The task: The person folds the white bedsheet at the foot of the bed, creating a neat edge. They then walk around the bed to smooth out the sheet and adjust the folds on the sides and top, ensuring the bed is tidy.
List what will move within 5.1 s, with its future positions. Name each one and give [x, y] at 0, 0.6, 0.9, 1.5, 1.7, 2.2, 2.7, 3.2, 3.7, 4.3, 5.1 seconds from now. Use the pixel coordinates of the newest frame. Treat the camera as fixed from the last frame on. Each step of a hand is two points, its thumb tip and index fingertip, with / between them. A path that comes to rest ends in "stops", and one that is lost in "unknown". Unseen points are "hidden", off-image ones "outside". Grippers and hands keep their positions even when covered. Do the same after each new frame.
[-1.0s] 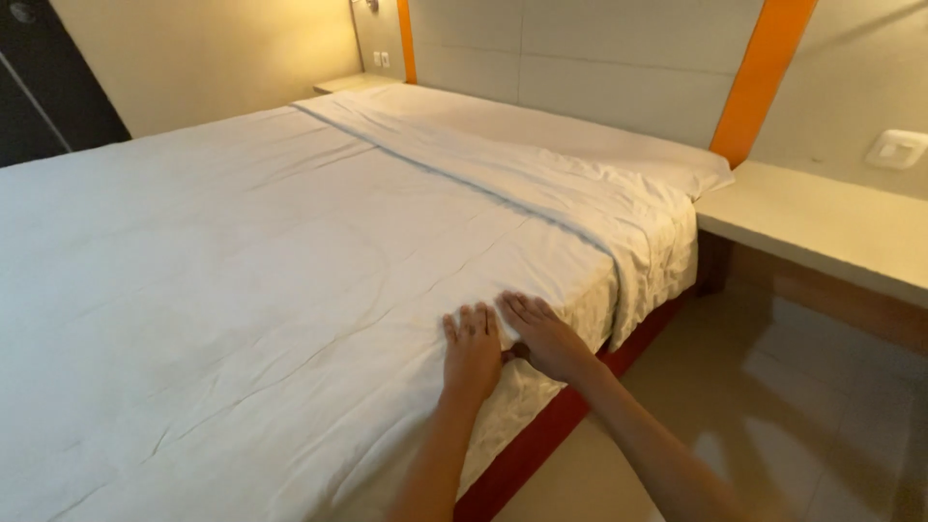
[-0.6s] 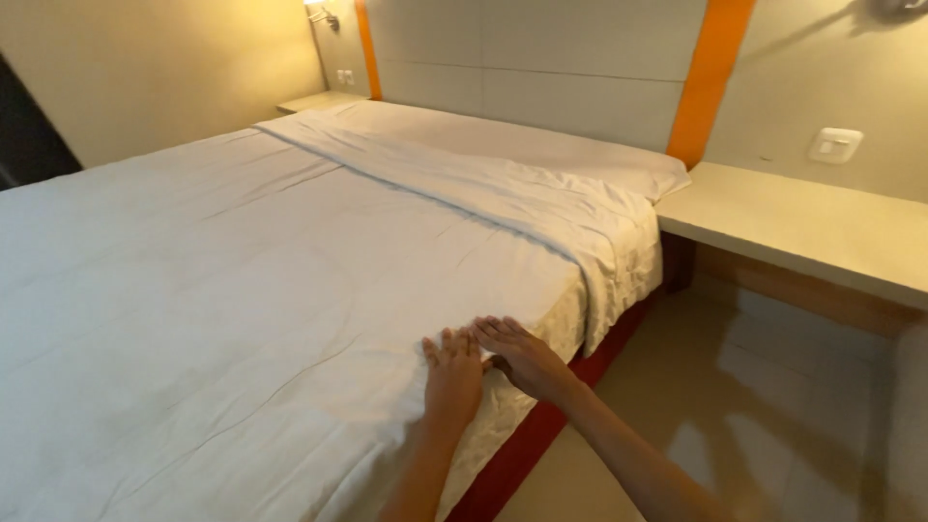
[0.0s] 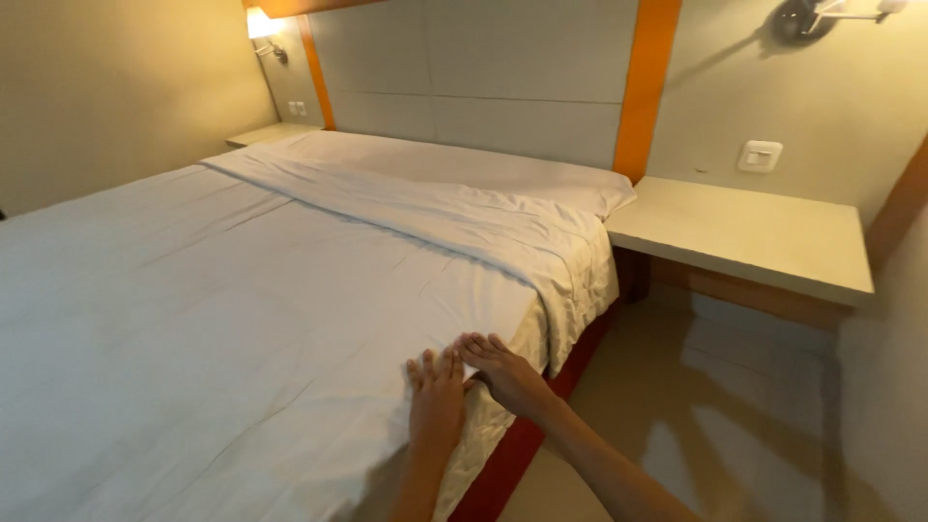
white bedsheet: [261, 326] [271, 317] [272, 315] [262, 330] [253, 336] [232, 347] [211, 354] [178, 352] [149, 366] [127, 374] [119, 370]
left hand: [470, 382]/[454, 350] [464, 376]/[454, 338] [469, 376]/[458, 340] [467, 382]/[447, 350] [472, 384]/[452, 352] [441, 413]/[412, 370] [432, 416]/[396, 370] [419, 395]/[386, 362] [365, 426]/[330, 379] [343, 439]/[306, 386] [322, 445]/[298, 402]
right hand: [477, 371]/[457, 340] [491, 361]/[461, 326] [494, 361]/[465, 331] [465, 380]/[446, 344] [473, 380]/[452, 347] [435, 414]/[415, 368] [431, 411]/[407, 360] [425, 390]/[392, 358] [377, 424]/[345, 378] [346, 432]/[314, 379] [330, 432]/[303, 392]

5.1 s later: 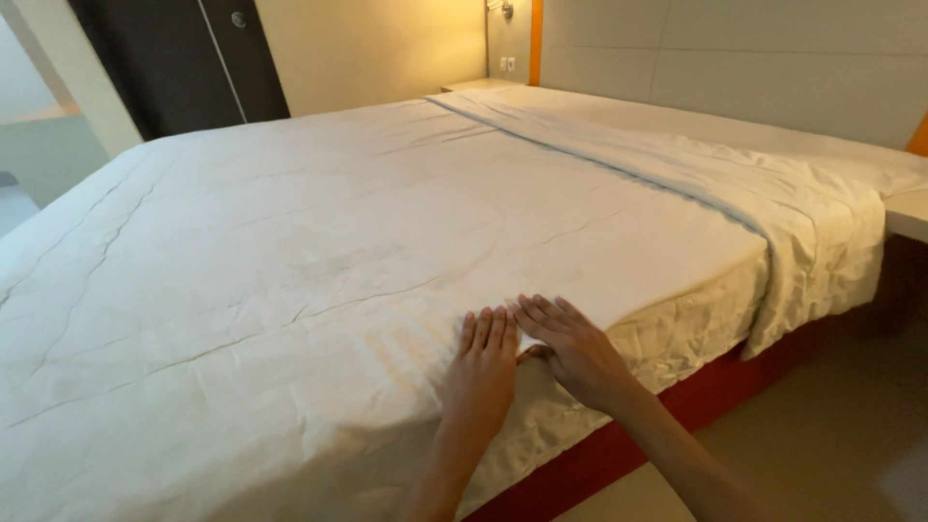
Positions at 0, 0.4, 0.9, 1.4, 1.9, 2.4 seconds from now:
left hand: [517, 357]/[507, 314] [513, 355]/[496, 310] [482, 363]/[475, 316] [485, 368]/[473, 319] [484, 362]/[476, 324] [492, 362]/[484, 318]
right hand: [530, 346]/[516, 306] [525, 351]/[505, 305] [516, 367]/[504, 310] [515, 366]/[494, 317] stops

